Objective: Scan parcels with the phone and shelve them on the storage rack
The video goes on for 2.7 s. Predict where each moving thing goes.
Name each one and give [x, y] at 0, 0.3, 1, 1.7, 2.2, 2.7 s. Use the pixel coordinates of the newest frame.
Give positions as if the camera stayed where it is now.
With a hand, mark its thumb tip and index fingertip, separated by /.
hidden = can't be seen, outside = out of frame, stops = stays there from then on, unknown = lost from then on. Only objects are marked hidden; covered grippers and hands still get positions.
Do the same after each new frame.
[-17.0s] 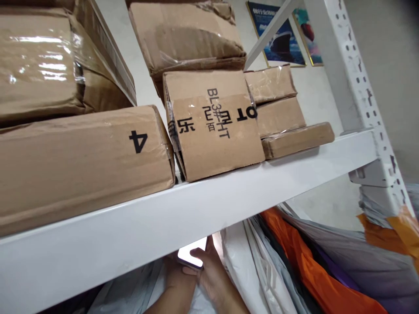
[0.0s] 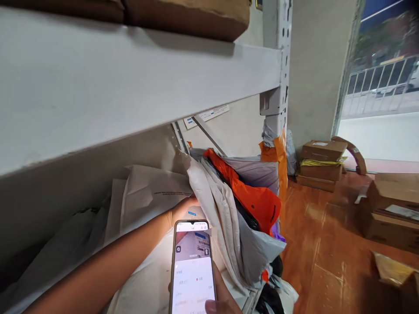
smartphone: hidden [195, 264] [198, 257] [196, 259] [199, 273] [198, 276]
left hand: [203, 199]/[216, 199] [201, 197]/[213, 195] [200, 194]/[212, 190] [201, 194]/[211, 191] unknown

